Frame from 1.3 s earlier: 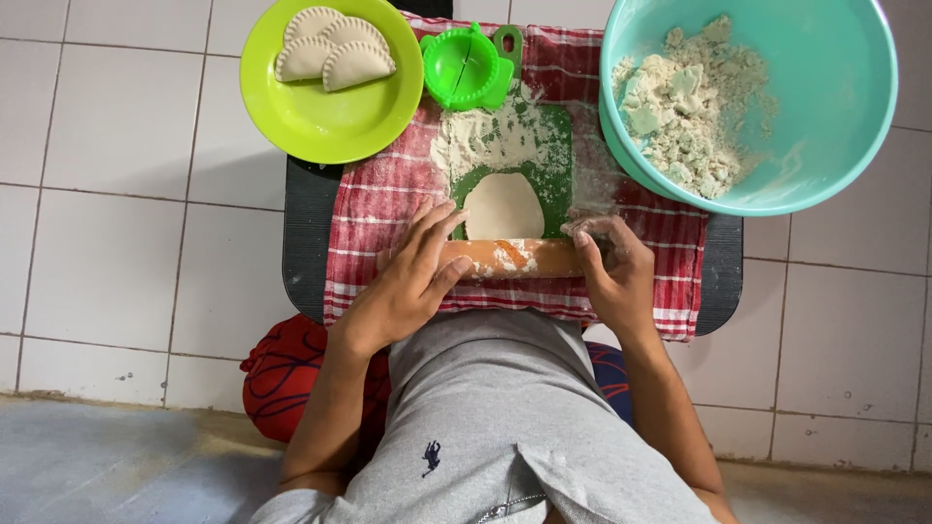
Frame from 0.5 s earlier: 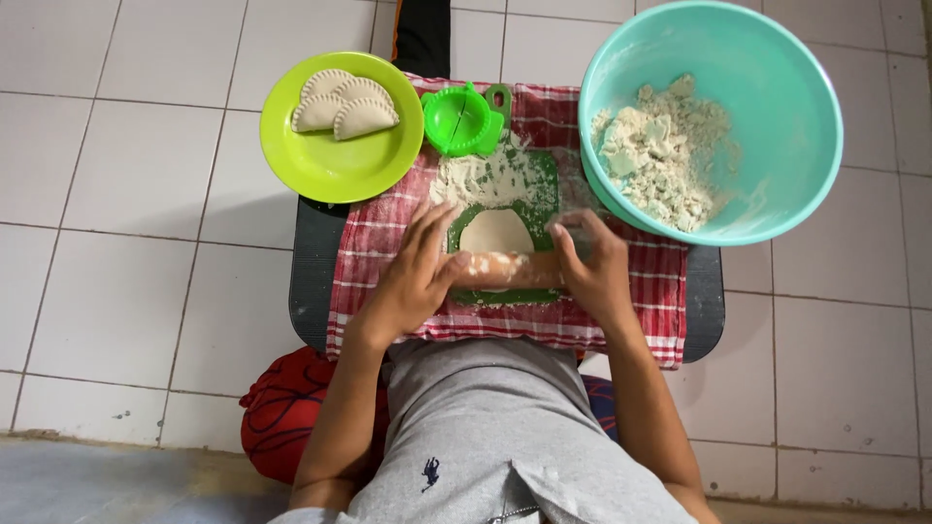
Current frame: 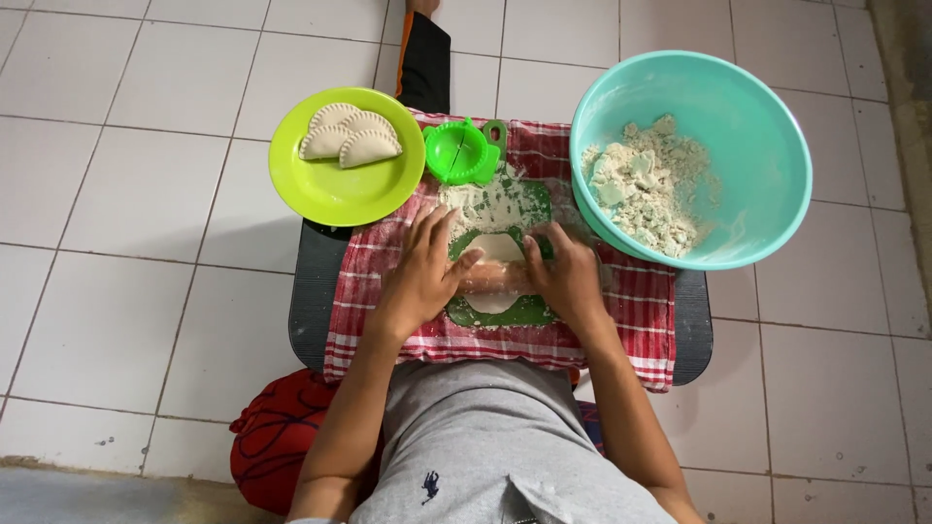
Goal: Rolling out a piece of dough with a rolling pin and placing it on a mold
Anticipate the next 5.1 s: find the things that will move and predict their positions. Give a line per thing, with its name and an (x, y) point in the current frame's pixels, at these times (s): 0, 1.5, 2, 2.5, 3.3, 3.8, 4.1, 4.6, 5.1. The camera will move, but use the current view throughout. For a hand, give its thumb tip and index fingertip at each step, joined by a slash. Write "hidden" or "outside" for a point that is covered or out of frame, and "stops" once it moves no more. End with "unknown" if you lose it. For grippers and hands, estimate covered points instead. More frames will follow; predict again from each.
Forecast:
wooden rolling pin: (495, 278) (433, 266) (397, 255) stops
flat round piece of dough: (492, 272) (494, 275) (492, 270) (494, 260) (512, 260) (503, 273) stops
left hand: (479, 249)/(455, 209) (439, 289)/(423, 253) (413, 271)/(385, 243) (478, 301)/(470, 239) (498, 250)/(493, 248) (440, 250)/(425, 238) (425, 237)/(417, 228) (413, 225)/(404, 218) (425, 271)/(395, 230)
right hand: (524, 242)/(527, 237) (480, 281)/(498, 240) (471, 310)/(481, 274) (493, 285)/(498, 282) (533, 264)/(534, 254) (557, 245)/(552, 231) (524, 282)/(520, 265) (521, 274)/(521, 266) (535, 250)/(534, 247)

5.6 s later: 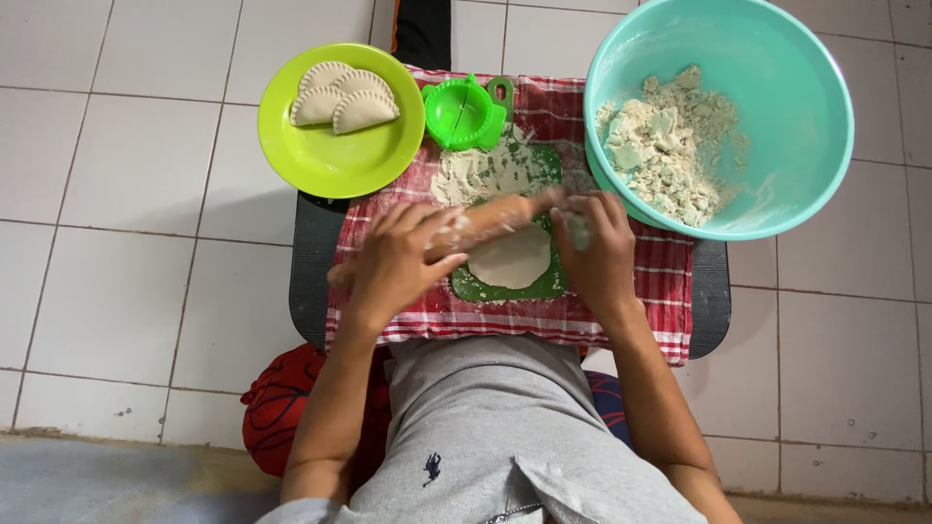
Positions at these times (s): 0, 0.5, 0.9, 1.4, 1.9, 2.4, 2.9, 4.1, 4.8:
wooden rolling pin: (449, 236) (503, 221) (505, 246) (503, 286) (504, 234) (502, 210) (501, 227) (501, 266) (496, 278)
left hand: (457, 256)/(454, 214) (510, 235)/(511, 199) (486, 239)/(469, 195) (475, 323)/(473, 262) (495, 244)/(468, 177) (494, 202)/(454, 119) (479, 213)/(441, 146) (449, 273)/(459, 238) (483, 311)/(479, 260)
right hand: (556, 213)/(566, 208) (537, 211)/(535, 200) (552, 247)/(564, 219) (563, 310)/(563, 276) (538, 240)/(548, 203) (539, 192)/(537, 173) (551, 217)/(549, 189) (553, 285)/(547, 250) (551, 288)/(538, 245)

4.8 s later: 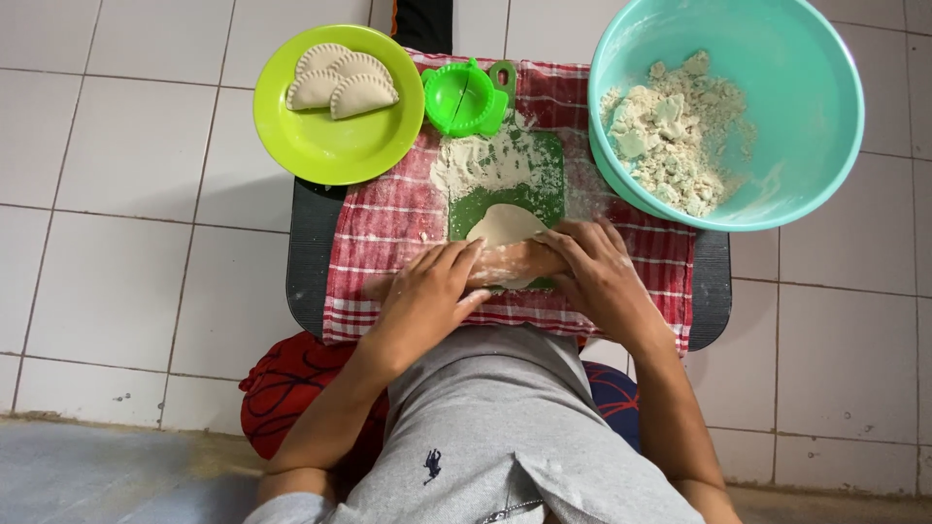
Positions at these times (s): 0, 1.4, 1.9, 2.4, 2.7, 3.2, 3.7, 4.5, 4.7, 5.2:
wooden rolling pin: (497, 266) (413, 220) (413, 216) (414, 219) (415, 219) (432, 217) (507, 253) (508, 203) (508, 198) (507, 224)
left hand: (482, 300)/(479, 248) (423, 247)/(402, 206) (421, 241)/(398, 201) (422, 246)/(402, 203) (424, 246)/(403, 203) (433, 247)/(419, 202) (496, 271)/(501, 232) (480, 191)/(470, 157) (481, 177)/(470, 147) (463, 227)/(457, 183)
right hand: (552, 278)/(539, 234) (515, 280)/(507, 213) (492, 278)/(504, 205) (492, 285)/(478, 221) (462, 284)/(490, 208) (507, 261)/(512, 219) (535, 275)/(538, 235) (548, 195)/(543, 173) (558, 180)/(545, 169) (569, 208)/(558, 191)

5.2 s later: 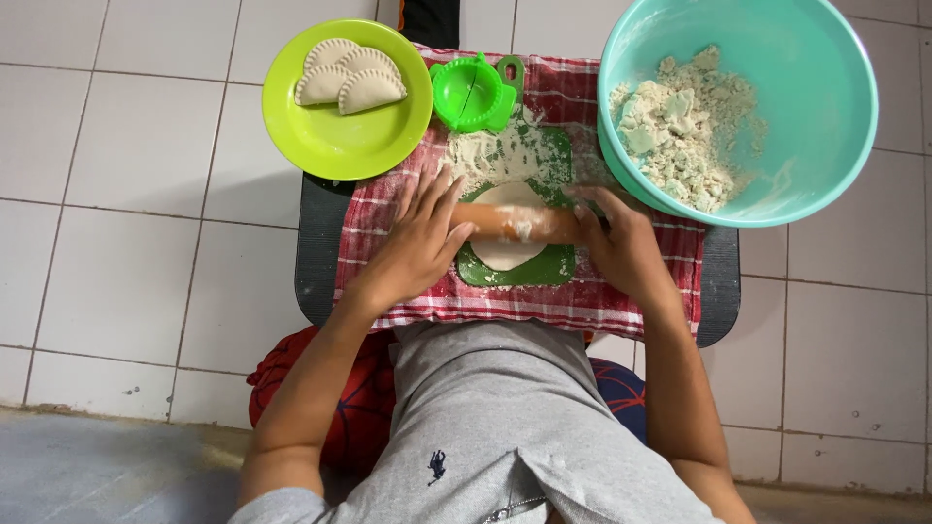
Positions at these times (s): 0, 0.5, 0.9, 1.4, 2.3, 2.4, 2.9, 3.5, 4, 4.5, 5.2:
wooden rolling pin: (515, 223) (509, 256) (513, 269) (527, 273) (418, 207) stops
left hand: (472, 225)/(465, 181) (439, 273)/(469, 238) (436, 297)/(465, 250) (476, 299)/(483, 244) (428, 232)/(400, 193) (429, 232)/(401, 196) (500, 244)/(500, 203) (509, 248)/(500, 204) (490, 224)/(490, 182) (508, 220)/(506, 180) (522, 213)/(521, 199)
right hand: (578, 207)/(567, 190) (570, 268)/(571, 244) (568, 288)/(572, 261) (572, 291)/(559, 250) (504, 243)/(539, 191) (506, 234)/(541, 187) (515, 230)/(539, 180) (520, 229)/(535, 189) (519, 218)/(529, 190) (523, 220)/(522, 205) (547, 215)/(547, 205)

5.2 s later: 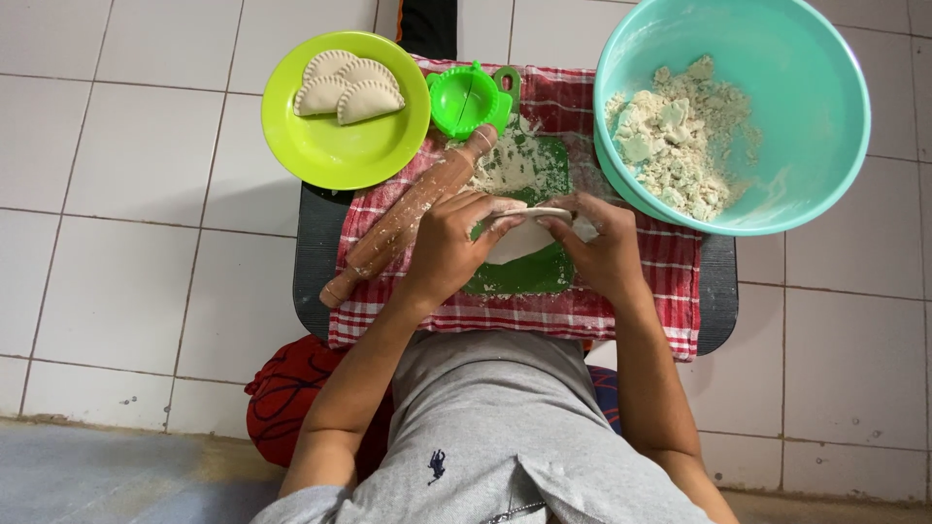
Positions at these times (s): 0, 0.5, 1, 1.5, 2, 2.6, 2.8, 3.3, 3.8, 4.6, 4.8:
wooden rolling pin: (409, 215) (409, 215) (409, 215) (411, 212) (494, 256) (500, 232) (500, 226) (499, 203) (501, 203) (502, 266) (505, 271)
left hand: (520, 219)/(519, 205) (483, 198)/(490, 184) (471, 259)/(473, 227) (429, 231)/(398, 192) (494, 278)/(497, 234) (502, 226)/(483, 188) (485, 201)/(475, 178) (476, 161)/(471, 134) (479, 156)/(469, 133) (502, 282)/(489, 228) (513, 317)/(494, 244)
right hand: (545, 221)/(545, 211) (496, 238)/(501, 233) (559, 207)/(553, 193) (568, 222)/(575, 202) (549, 255)/(558, 233) (549, 232)/(545, 200) (540, 229)/(540, 196) (535, 191)/(535, 154) (536, 187)/(532, 152) (558, 279)/(568, 240) (566, 291)/(582, 264)

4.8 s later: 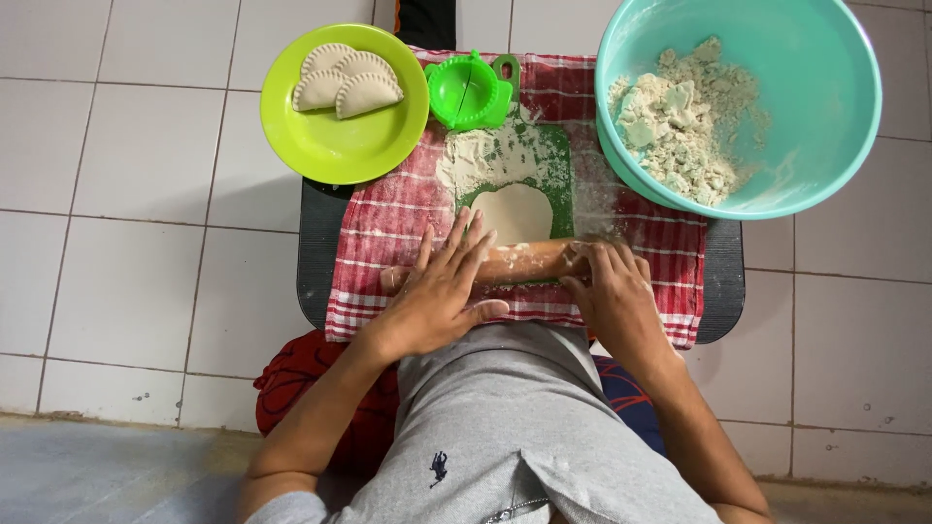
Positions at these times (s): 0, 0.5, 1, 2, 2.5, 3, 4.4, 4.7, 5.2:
wooden rolling pin: (504, 263) (497, 264) (410, 222) (386, 215) stops
flat round piece of dough: (511, 226) (511, 226) (511, 226) (504, 231) (501, 244) (496, 228) (465, 199) (515, 185) (523, 248)
green plastic dumpling mold: (467, 92) (467, 92) (467, 92) (467, 92) (467, 92) (461, 88) (518, 238) stops
left hand: (512, 309)/(492, 236) (499, 295)/(478, 222) (426, 244)/(398, 203) (425, 217)/(394, 172) (510, 242)/(518, 191) (506, 225)/(505, 212) (457, 197)/(466, 192) (511, 212)/(519, 188) (500, 286)/(505, 231)
right hand: (566, 282)/(581, 254) (552, 272)/(551, 223) (510, 243)/(544, 186) (519, 214)/(527, 195) (511, 232)/(508, 218) (481, 72)/(486, 52) (541, 242)/(564, 215) (565, 230)/(581, 212) (557, 241)/(582, 224)

